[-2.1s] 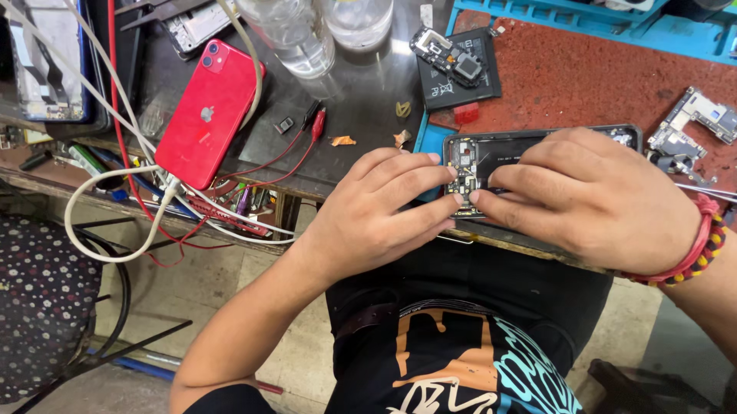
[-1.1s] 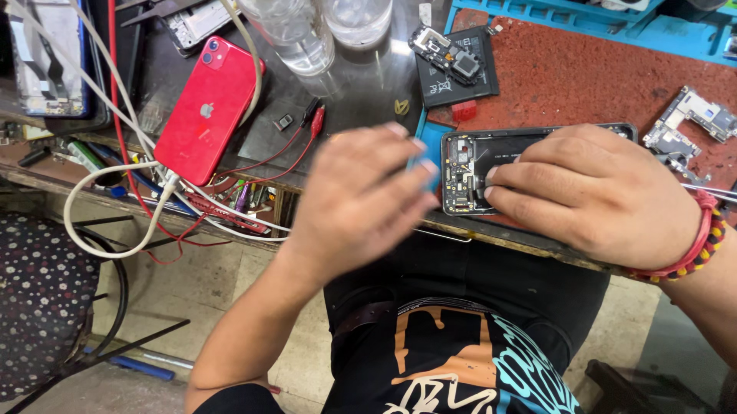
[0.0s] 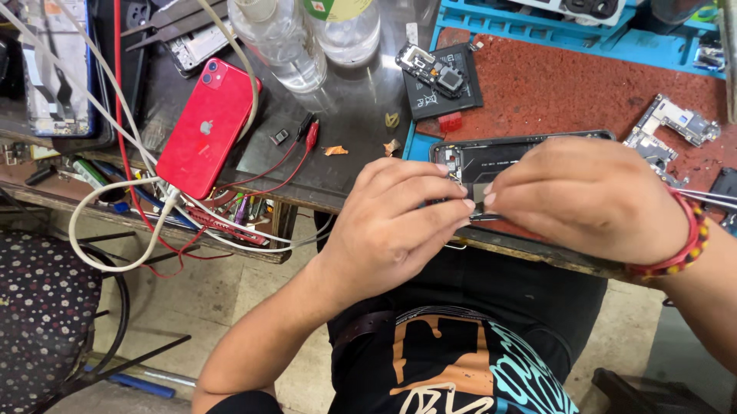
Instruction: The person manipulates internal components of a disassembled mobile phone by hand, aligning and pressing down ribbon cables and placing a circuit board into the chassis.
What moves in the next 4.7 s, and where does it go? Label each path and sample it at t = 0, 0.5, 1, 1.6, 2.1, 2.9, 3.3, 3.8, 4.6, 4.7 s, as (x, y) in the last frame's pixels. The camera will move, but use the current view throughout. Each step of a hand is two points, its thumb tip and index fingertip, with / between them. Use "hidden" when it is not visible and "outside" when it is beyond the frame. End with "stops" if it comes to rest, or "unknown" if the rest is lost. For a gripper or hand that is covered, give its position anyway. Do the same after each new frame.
silver ribbon cable: (485, 194) (495, 195) (494, 196) (502, 191) (490, 189) hidden hidden hidden hidden hidden
left hand: (463, 225)/(470, 208) (459, 216)/(470, 205) (440, 225)/(456, 213) (450, 221)/(464, 201) (472, 225)/(485, 209) (448, 227)/(446, 192) stops
right hand: (508, 222)/(501, 198) (517, 212)/(519, 179) (519, 203)/(525, 193) (500, 227)/(504, 208) (503, 218)/(500, 207) (510, 220)/(474, 197) (513, 218)/(470, 196) (510, 220)/(470, 198) stops

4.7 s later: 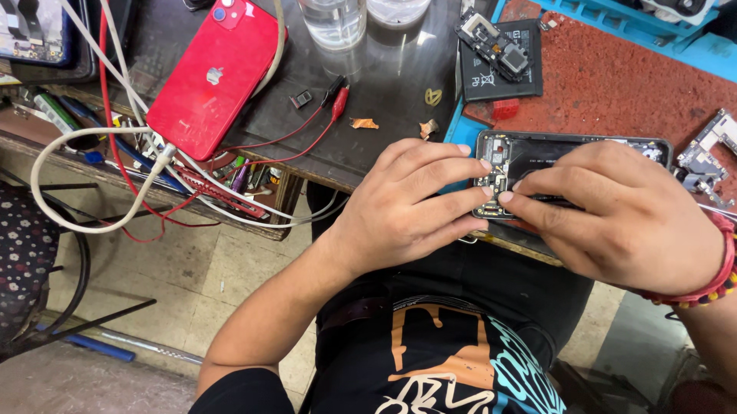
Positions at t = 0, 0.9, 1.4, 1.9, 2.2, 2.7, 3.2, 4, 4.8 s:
left hand: (481, 224)/(484, 192) (482, 223)/(485, 187) (481, 219)/(484, 187) (491, 219)/(496, 180) (498, 223)/(503, 178) (486, 221)/(487, 186) (483, 221)/(486, 185) (498, 226)/(507, 193) (496, 228)/(501, 202)
right hand: (541, 225)/(509, 199) (539, 221)/(509, 196) (537, 221)/(504, 193) (539, 212)/(514, 194) (538, 213)/(511, 194) (534, 215)/(513, 192) (529, 221)/(504, 193) (591, 205)/(583, 185) (598, 232)/(586, 220)

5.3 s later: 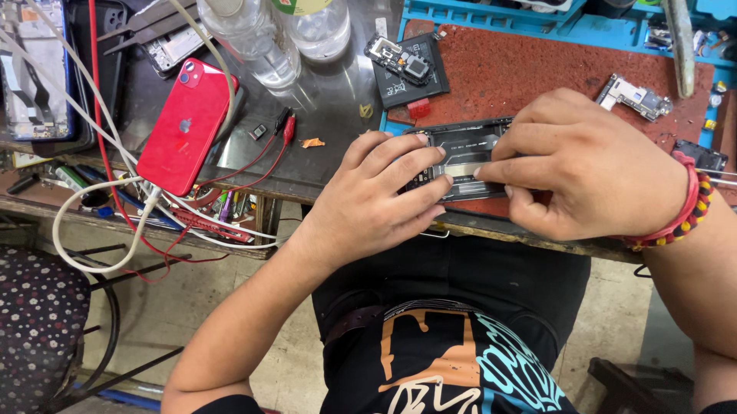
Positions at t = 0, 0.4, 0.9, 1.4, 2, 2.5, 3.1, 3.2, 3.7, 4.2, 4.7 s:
open black phone chassis: (481, 160) (481, 158) (483, 159) (499, 161) (502, 164) (503, 163) (501, 160) (498, 161) (489, 162) stops
silver ribbon cable: (463, 170) (459, 169) (480, 171) (480, 171) (480, 171) (480, 171) (480, 171) (480, 171) hidden hidden hidden
black ribbon cable: hidden hidden hidden (604, 188) (603, 182) (603, 181) (656, 142) (614, 149) (538, 160) (474, 170) (473, 165)
left hand: (438, 208)/(443, 183) (438, 208)/(443, 184) (439, 208)/(443, 184) (446, 211)/(452, 187) (449, 213)/(456, 187) (450, 213)/(456, 184) (435, 208)/(442, 163) (430, 204)/(433, 153) (426, 198)/(432, 171) (428, 196)/(421, 179) (429, 197)/(422, 179)
right hand: (512, 194)/(486, 177) (506, 198)/(478, 184) (542, 165)/(519, 147) (667, 133)/(665, 111) (624, 161)/(632, 126) (618, 155)/(626, 134) (689, 75)/(670, 66) (626, 88)/(608, 80) (445, 187)/(460, 158) (454, 206)/(442, 166) (459, 207)/(435, 173)

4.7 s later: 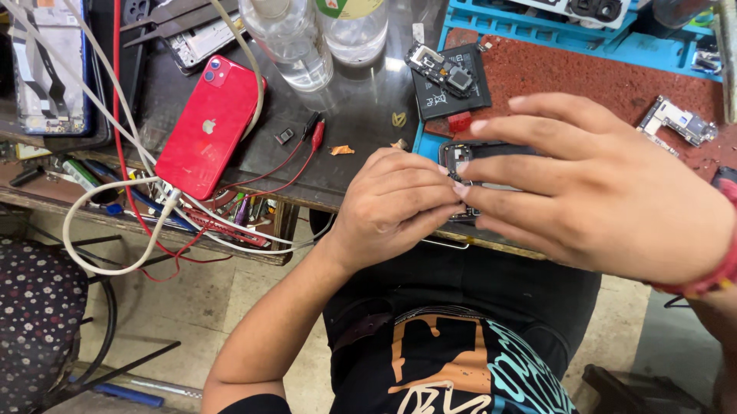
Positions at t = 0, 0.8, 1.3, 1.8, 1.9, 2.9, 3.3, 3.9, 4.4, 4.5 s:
left hand: (458, 211)/(455, 195) (422, 198)/(448, 177) (426, 199)/(445, 188) (431, 197)/(443, 192) (431, 197)/(443, 192) (434, 200)/(446, 195) stops
right hand: (495, 228)/(473, 191) (513, 218)/(483, 186) (513, 212)/(481, 183) (515, 214)/(480, 185) (514, 213)/(479, 184) stops

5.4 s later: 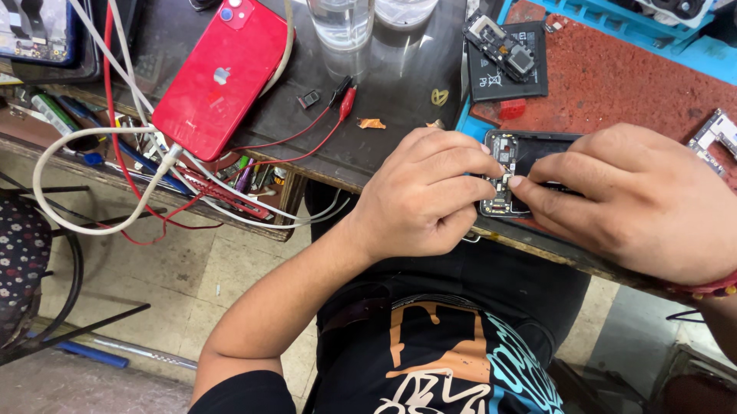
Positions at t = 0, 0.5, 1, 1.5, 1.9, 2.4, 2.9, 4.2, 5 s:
open black phone chassis: (570, 177) (571, 179) (574, 173) (570, 178) (577, 187) (596, 203) (584, 201) (596, 205) (507, 180)
black ribbon cable: (550, 185) (549, 182) (548, 165) (514, 171) (519, 174) (527, 185) stops
L-shaped silver circuit board: (716, 137) (716, 137) (716, 137) (716, 137) (716, 137) (716, 137) (716, 137) (716, 137) (691, 182)
left hand: (472, 199)/(485, 193) (472, 198)/(482, 195) (473, 198)/(501, 179) (497, 212)/(512, 188) (521, 233)/(532, 196) (545, 281)/(576, 220) (543, 271)/(566, 220) (540, 247)/(574, 220) (460, 213)/(483, 198)
right hand: (544, 221)/(519, 185) (545, 223)/(517, 187) (543, 205)/(531, 177) (556, 217)/(548, 189) (584, 209)/(572, 186) (715, 177)/(716, 153) outside outside (699, 231)/outside

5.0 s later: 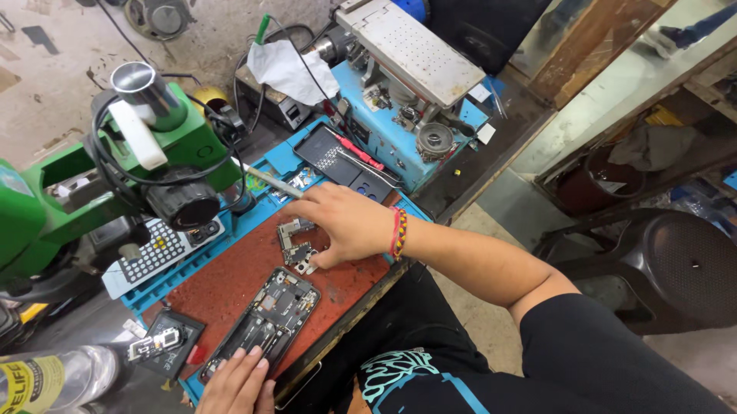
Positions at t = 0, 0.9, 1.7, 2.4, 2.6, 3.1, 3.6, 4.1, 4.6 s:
open black phone chassis: (263, 329) (226, 356) (199, 375) (196, 386) stops
L-shaped silver circuit board: (296, 241) (232, 332) (214, 355) (215, 358) (216, 359) (240, 340) stops
small silver phone component: hidden hidden (289, 280) (260, 346) (259, 345) (267, 344) stops
left hand: (269, 379)/(261, 360) (264, 381)/(197, 345) (239, 391)/(158, 375) (254, 395)/(179, 372) (254, 397)/(181, 372) (258, 394)/(187, 371) stops
right hand: (316, 264)/(286, 216) (288, 357)/(226, 318) (302, 277)/(299, 267) (280, 343)/(268, 333) (277, 340)/(267, 331) (286, 340)/(267, 308) stops

